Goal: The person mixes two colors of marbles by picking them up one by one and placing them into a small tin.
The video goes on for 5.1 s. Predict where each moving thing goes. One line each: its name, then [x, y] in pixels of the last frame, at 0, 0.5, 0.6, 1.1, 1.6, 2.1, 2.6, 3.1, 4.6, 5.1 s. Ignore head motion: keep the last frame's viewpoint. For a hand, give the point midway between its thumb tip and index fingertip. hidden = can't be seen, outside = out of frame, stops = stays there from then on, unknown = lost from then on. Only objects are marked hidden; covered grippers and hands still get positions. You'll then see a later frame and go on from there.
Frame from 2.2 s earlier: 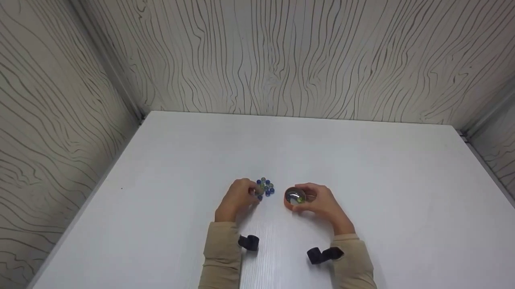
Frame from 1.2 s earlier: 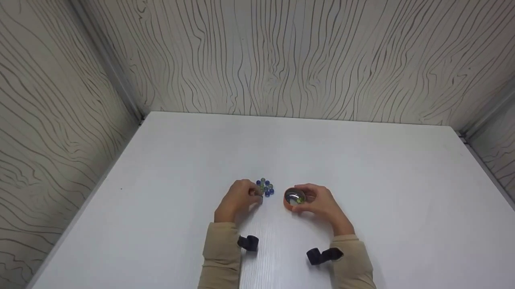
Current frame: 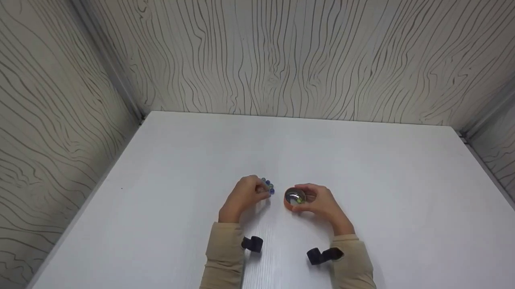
blue glass marble: [270, 193] [277, 193] [279, 193] [288, 197] [291, 198] stops
left hand: [276, 201] [284, 201] [286, 201] [294, 204] [296, 206] [295, 204] [293, 201] [287, 198] [270, 195] [265, 197]

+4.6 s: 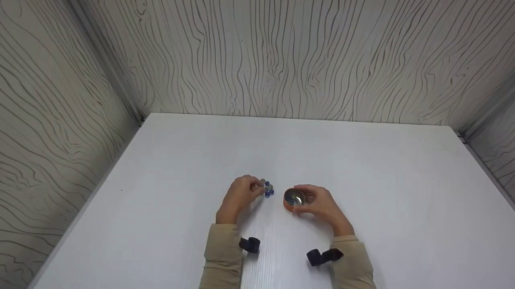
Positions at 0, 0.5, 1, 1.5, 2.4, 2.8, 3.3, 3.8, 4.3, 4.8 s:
green glass marble: hidden hidden [257, 193] [257, 193] [257, 193] [258, 194] [258, 193] [260, 193] [263, 193] [269, 194]
left hand: [270, 195] [265, 198] [263, 201] [262, 202] [262, 203] [262, 203] [263, 201] [265, 201] [269, 201] [276, 202]

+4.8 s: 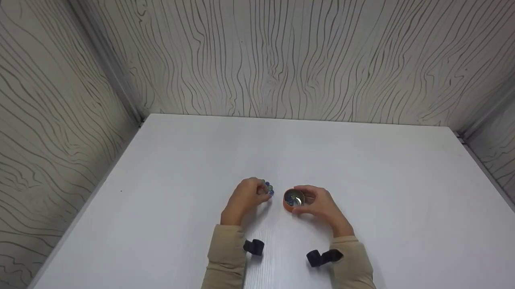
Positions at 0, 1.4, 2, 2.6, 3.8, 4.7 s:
green glass marble: [269, 194] [287, 199] [290, 199] hidden hidden hidden
left hand: [275, 202] [292, 206] [294, 208] [291, 204] [281, 199] [275, 201]

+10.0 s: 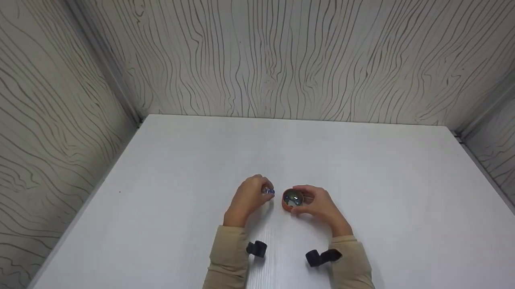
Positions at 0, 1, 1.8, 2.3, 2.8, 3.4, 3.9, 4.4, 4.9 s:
blue glass marble: [272, 192] [278, 194] [286, 198] [288, 199] [293, 201] hidden hidden hidden hidden
left hand: [279, 199] [286, 201] [292, 206] [293, 207] [293, 205] [289, 203] [286, 202] [282, 201] [280, 201]

